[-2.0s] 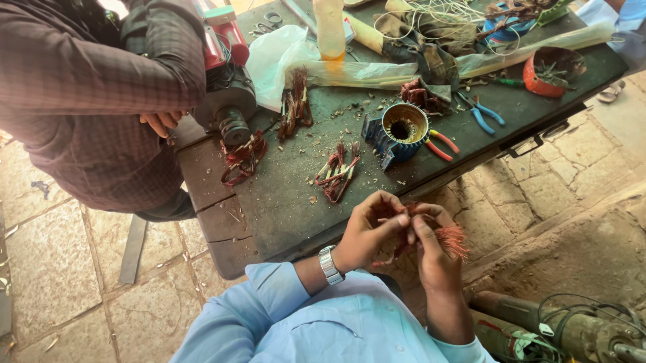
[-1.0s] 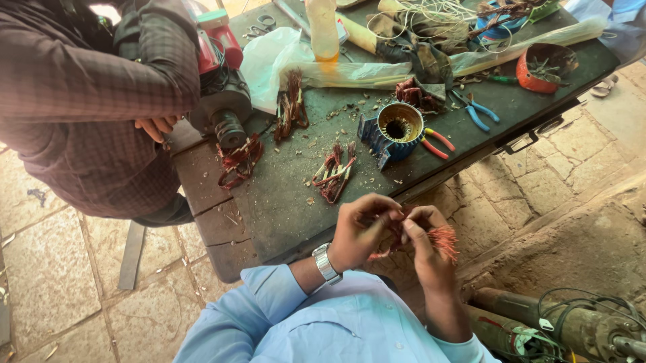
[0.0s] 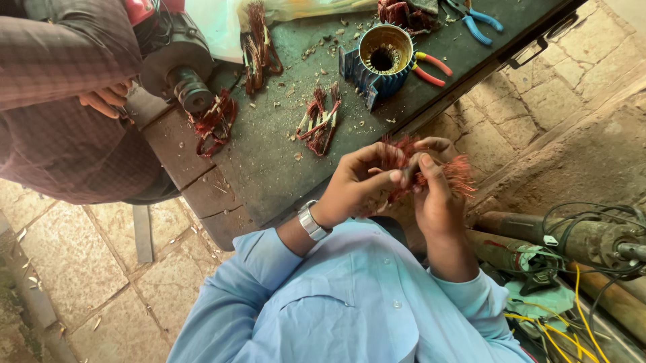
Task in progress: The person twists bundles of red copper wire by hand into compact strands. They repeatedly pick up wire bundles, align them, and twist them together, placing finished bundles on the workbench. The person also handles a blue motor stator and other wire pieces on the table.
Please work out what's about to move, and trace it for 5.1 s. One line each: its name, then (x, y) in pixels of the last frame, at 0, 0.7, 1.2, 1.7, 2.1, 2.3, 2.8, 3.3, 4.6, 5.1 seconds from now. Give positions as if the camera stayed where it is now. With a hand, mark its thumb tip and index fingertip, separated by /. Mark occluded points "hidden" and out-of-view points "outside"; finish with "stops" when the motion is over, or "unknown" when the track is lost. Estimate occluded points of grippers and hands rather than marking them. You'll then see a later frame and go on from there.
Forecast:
frayed red copper wire bundle: (419, 167) (417, 172) (411, 171) (405, 173) (399, 163) (394, 159) (394, 157) (397, 159) (392, 160) (390, 163)
left hand: (397, 176)/(402, 165) (397, 171)/(399, 168) (394, 172)/(396, 171) (385, 172)/(392, 165) (388, 172)/(390, 172) (385, 165)/(389, 157) (388, 165)/(388, 161) (392, 170)/(391, 163) (383, 174)/(386, 167) (380, 163)/(381, 160)
right hand: (427, 160)/(421, 149) (416, 166)/(414, 154) (412, 169)/(403, 161) (402, 169)/(397, 162) (405, 161)/(401, 154) (409, 158)/(405, 155) (403, 159)/(400, 150) (407, 158)/(403, 154) (400, 158)/(397, 154) (406, 161)/(404, 154)

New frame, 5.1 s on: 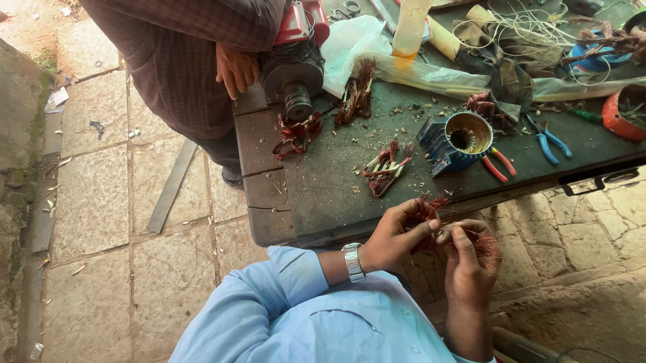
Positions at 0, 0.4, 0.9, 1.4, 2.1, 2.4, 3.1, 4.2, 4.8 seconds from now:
frayed red copper wire bundle: (444, 228) (452, 234) (449, 240) (447, 238) (450, 242) (446, 237) (445, 235) (437, 230) (437, 225)
left hand: (437, 224)/(437, 222) (444, 238)/(445, 233) (438, 239)/(444, 239) (430, 236)/(432, 229) (434, 225)/(414, 221) (434, 238)/(436, 202) (435, 231)/(437, 229) (432, 227)/(420, 219) (430, 217)/(424, 196)
right hand: (458, 232)/(458, 225) (464, 229)/(466, 224) (454, 234)/(451, 227) (443, 235)/(447, 229) (456, 235)/(458, 234) (451, 236)/(450, 230) (443, 229)/(441, 226) (447, 225)/(448, 220) (449, 225)/(449, 219)

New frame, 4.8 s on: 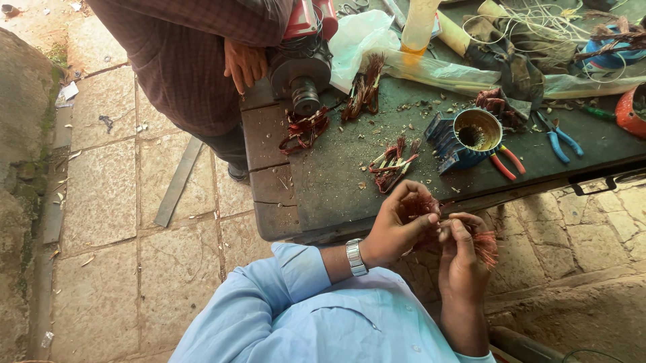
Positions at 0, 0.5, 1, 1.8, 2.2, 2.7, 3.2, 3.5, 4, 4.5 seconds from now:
frayed red copper wire bundle: (444, 225) (460, 227) (486, 227) (461, 226) (456, 226) (464, 228) (466, 228) (461, 227) stops
left hand: (437, 216)/(431, 195) (426, 226)/(433, 178) (400, 201)/(439, 185) (447, 222)/(449, 219) (444, 213)/(446, 209) (449, 215)/(452, 212) (454, 219)/(456, 220) (448, 212)/(450, 211) (444, 211)/(448, 209) (451, 211)/(453, 213)
right hand: (457, 225)/(456, 219) (489, 224)/(480, 220) (518, 229)/(513, 220) (459, 228)/(467, 213) (470, 223)/(467, 216) (480, 230)/(478, 233) (473, 224)/(473, 218) (481, 224)/(476, 224) (494, 225)/(483, 220) (465, 229)/(466, 215)

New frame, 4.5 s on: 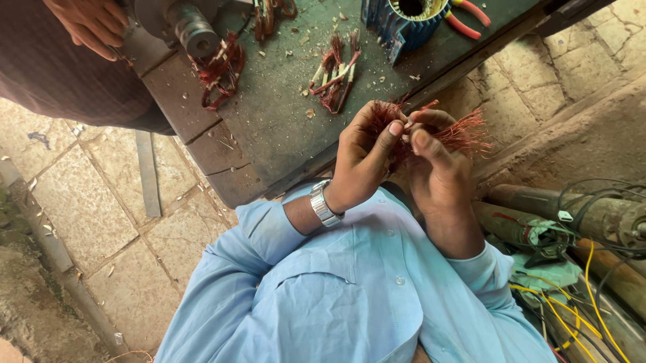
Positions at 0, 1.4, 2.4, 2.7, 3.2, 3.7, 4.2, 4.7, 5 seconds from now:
right hand: (422, 137)/(421, 118) (433, 127)/(433, 121) (426, 130)/(431, 119) (430, 127)/(431, 118) (441, 131)/(442, 117) (429, 127)/(432, 107) (456, 117)/(446, 125) (424, 127)/(426, 112) (433, 121)/(435, 117)

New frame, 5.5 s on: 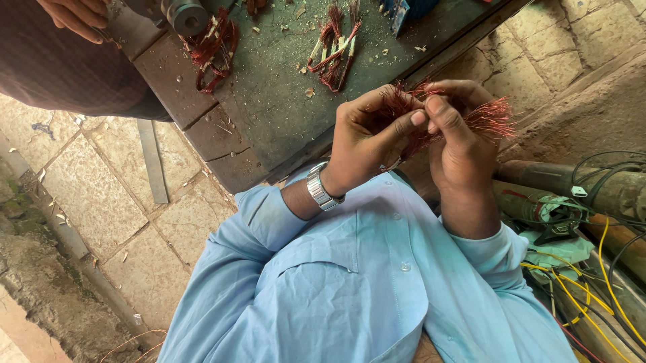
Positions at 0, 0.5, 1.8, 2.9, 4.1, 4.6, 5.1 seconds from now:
frayed red copper wire bundle: (440, 116) (429, 118) (422, 116) (432, 111) stops
left hand: (418, 116)/(422, 110) (399, 103)/(399, 93) (398, 99)/(398, 98) (411, 104)/(409, 108) (411, 110)/(409, 103) (408, 102)/(410, 95) (411, 103)/(410, 93)
right hand: (438, 100)/(440, 87) (437, 96)/(434, 86) (430, 100)/(440, 110) (431, 97)/(426, 83) (427, 104)/(429, 91) (442, 94)/(438, 88) (444, 95)/(444, 91)

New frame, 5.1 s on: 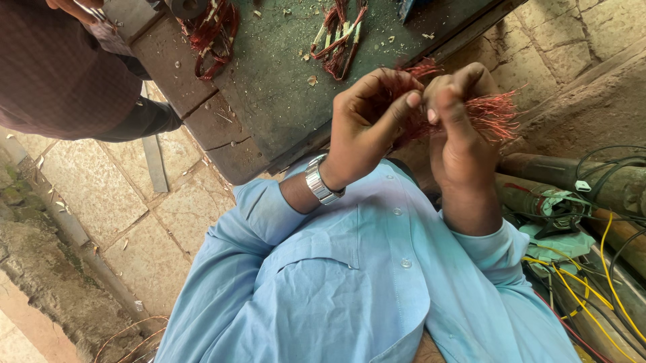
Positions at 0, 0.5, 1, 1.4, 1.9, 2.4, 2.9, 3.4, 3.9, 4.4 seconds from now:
left hand: (414, 97)/(414, 87) (416, 100)/(413, 94) (421, 106)/(412, 99) (415, 102)/(406, 92) (417, 103)/(408, 90) (422, 105)/(409, 97) (422, 102)/(418, 97) (414, 97)/(419, 82) (419, 102)/(417, 86) (410, 93)/(403, 76)
right hand: (448, 89)/(448, 85) (442, 92)/(442, 85) (446, 89)/(446, 83) (447, 89)/(444, 84) (437, 93)/(442, 78) (435, 95)/(447, 79) (440, 88)/(452, 76) (443, 92)/(456, 89) (437, 97)/(440, 86) (443, 97)/(442, 93)

